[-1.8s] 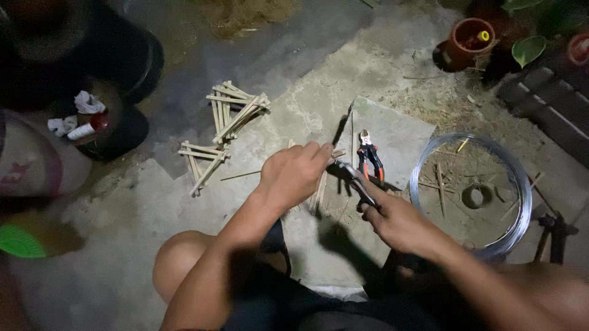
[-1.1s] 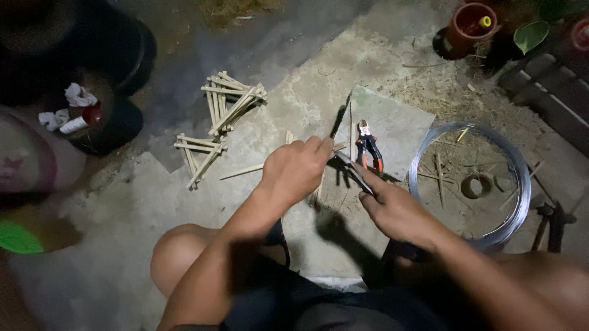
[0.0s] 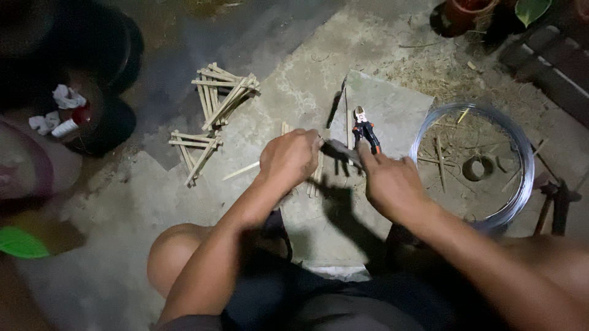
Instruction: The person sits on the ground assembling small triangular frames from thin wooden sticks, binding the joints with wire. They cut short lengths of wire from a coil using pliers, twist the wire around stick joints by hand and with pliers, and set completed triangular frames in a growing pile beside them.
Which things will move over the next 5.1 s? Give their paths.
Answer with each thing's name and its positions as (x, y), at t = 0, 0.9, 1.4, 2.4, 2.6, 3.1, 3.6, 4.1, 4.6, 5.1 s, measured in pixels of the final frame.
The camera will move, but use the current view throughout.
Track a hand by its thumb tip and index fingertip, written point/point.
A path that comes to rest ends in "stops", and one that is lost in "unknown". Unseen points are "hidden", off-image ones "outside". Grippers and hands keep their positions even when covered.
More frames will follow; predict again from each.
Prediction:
gray metal pliers: (350, 155) (356, 165) (352, 160) (361, 170) (359, 172) (355, 170) (355, 169) (353, 166) (349, 164) (354, 172)
wire-joined pair of wooden sticks: (318, 147) (326, 143) (323, 145) (325, 152) (325, 153) (324, 147) (324, 148) (325, 148) (322, 156) (330, 143)
left hand: (317, 143)/(312, 145) (324, 145)/(329, 133) (322, 147)/(320, 142) (325, 141)/(329, 149) (325, 141)/(325, 136) (322, 149)/(325, 142) (324, 152)/(325, 144) (320, 152)/(322, 147) (319, 160)/(317, 161) (330, 145)/(332, 135)
right hand: (376, 176)/(365, 143) (356, 186)/(351, 187) (362, 184)/(352, 155) (382, 191)/(352, 167) (378, 198)/(347, 169) (375, 198)/(347, 180) (372, 198)/(346, 171) (366, 187)/(361, 169) (376, 178)/(361, 150) (369, 196)/(346, 180)

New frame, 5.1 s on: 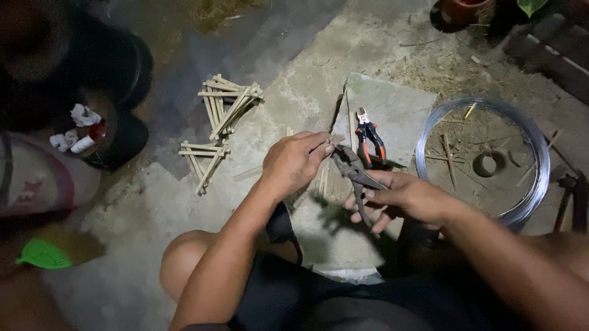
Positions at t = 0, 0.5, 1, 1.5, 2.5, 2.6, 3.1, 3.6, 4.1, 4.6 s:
gray metal pliers: (355, 174) (359, 169) (355, 163) (357, 163) (357, 163) (366, 155) (358, 175) (364, 166) (361, 141) (358, 148)
wire-joined pair of wooden sticks: (329, 146) (327, 147) (326, 145) (324, 154) (336, 158) (335, 158) (328, 154) (331, 146) (325, 129) (325, 127)
left hand: (329, 148)/(331, 138) (328, 147)/(332, 135) (325, 144)/(326, 137) (320, 139)/(320, 131) (335, 152)/(335, 149) (332, 152)/(327, 146) (329, 154)/(329, 136) (331, 146)/(334, 128) (326, 123)/(324, 113) (322, 129)/(317, 125)
right hand: (371, 196)/(348, 182) (370, 188)/(350, 179) (364, 183)/(354, 163) (369, 189)/(363, 156) (351, 183)/(350, 170) (359, 176)/(354, 169) (378, 194)/(352, 187) (376, 183)/(349, 175) (360, 159)/(356, 162) (362, 169)/(354, 144)

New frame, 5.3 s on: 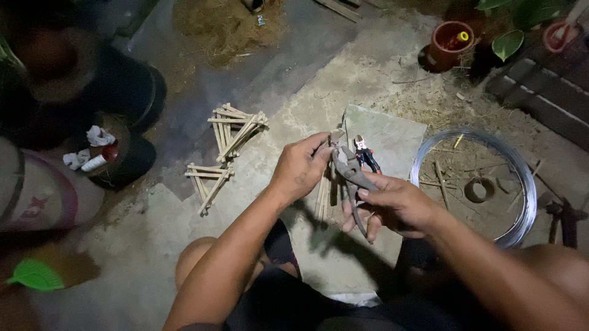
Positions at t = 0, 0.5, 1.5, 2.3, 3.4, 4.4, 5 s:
gray metal pliers: (352, 176) (355, 171) (356, 177) (357, 173) (347, 162) (400, 155) (406, 161)
wire-joined pair of wooden sticks: (331, 151) (331, 152) (327, 152) (335, 152) (328, 152) (320, 159) (309, 144)
left hand: (329, 149)/(333, 135) (332, 151)/(334, 135) (330, 152)/(329, 138) (334, 155)/(336, 138) (322, 158)/(321, 152) (316, 152)/(315, 138) (312, 145)/(312, 129)
right hand: (363, 191)/(343, 178) (360, 188)/(345, 181) (362, 192)/(346, 178) (361, 190)/(352, 185) (373, 182)/(360, 151) (385, 161)/(406, 147) (358, 162)/(367, 175)

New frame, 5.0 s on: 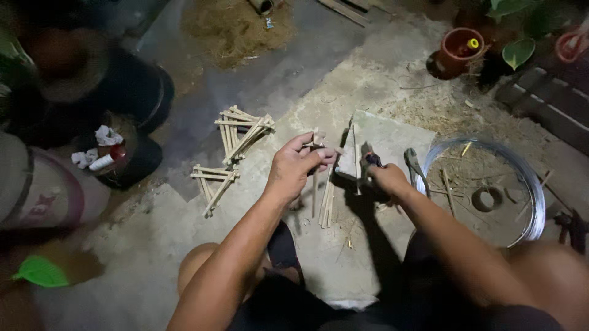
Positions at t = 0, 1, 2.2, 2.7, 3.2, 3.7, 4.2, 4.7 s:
orange and black wire cutters: (371, 161) (354, 177) (354, 177) (357, 176) (360, 161) (346, 171) (374, 156) (389, 171)
wire-joined pair of wooden sticks: (318, 151) (331, 150) (330, 150) (331, 153) (310, 149) (313, 147) (330, 169) (332, 177)
left hand: (321, 152)/(320, 135) (333, 160)/(333, 142) (337, 161)/(335, 143) (339, 161)/(334, 144) (305, 139)/(311, 127) (300, 137)/(317, 149) (326, 162)/(328, 169) (325, 175)/(329, 182)
right hand: (365, 170)/(374, 182) (351, 202)/(341, 174) (353, 201)/(345, 176) (353, 200)/(349, 193) (356, 188)/(364, 155) (343, 192)/(359, 153) (369, 183)/(380, 147) (383, 183)/(399, 146)

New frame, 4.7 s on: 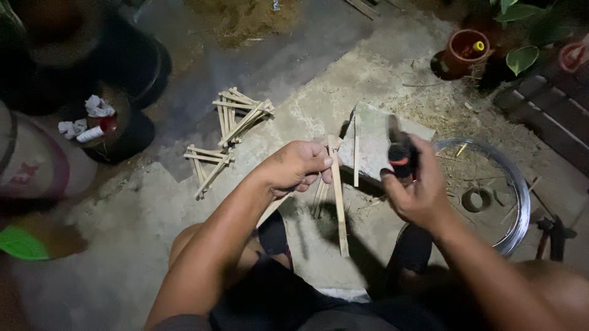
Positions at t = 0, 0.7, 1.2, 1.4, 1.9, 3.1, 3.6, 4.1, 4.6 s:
orange and black wire cutters: (399, 156) (382, 154) (365, 161) (386, 158) (411, 140) (390, 161) stops
wire-joined pair of wooden sticks: (334, 164) (337, 164) (337, 166) (337, 166) (315, 142) (315, 176) (295, 158) (295, 158) (288, 156)
single thin wooden stick: (356, 151) (356, 151) (356, 151) (356, 151) (356, 151) (356, 151) (356, 151) (352, 139) (408, 129)
left hand: (328, 161)/(331, 168) (333, 168)/(331, 173) (330, 169)/(330, 169) (330, 171)/(331, 171) (312, 123)/(325, 125) (306, 130)/(333, 134) (294, 117)/(297, 105) (296, 123)/(301, 112) (296, 123)/(305, 116)
right hand: (386, 172)/(406, 136) (379, 177)/(395, 138) (378, 190)/(379, 147) (379, 178)/(393, 135) (394, 149)/(412, 148) (391, 163)/(387, 166) (371, 156)/(373, 168) (337, 171)/(337, 178) (418, 106)/(421, 110)

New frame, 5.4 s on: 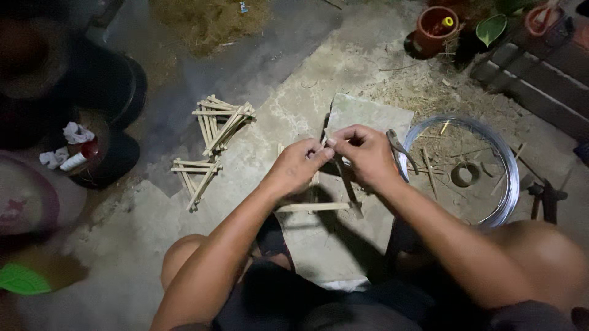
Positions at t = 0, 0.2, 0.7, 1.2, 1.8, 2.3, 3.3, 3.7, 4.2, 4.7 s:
wire-joined pair of wooden sticks: (299, 207) (301, 210) (273, 189) (266, 193) (266, 192) (264, 192) (267, 190) stops
single thin wooden stick: (346, 177) (347, 184) (290, 130) (292, 138) stops
left hand: (330, 152)/(323, 157) (328, 157)/(324, 154) (269, 112)/(271, 127) (257, 104)/(258, 105) (253, 104)/(256, 105) (266, 112)/(269, 113) (265, 110)/(270, 115) (269, 113)/(266, 106) (268, 113)/(271, 123) (271, 108)/(276, 112)
right hand: (334, 141)/(336, 138) (330, 142)/(340, 134) (336, 161)/(327, 153) (336, 175)/(325, 160) (340, 170)/(327, 161) (338, 173)/(331, 160) stops

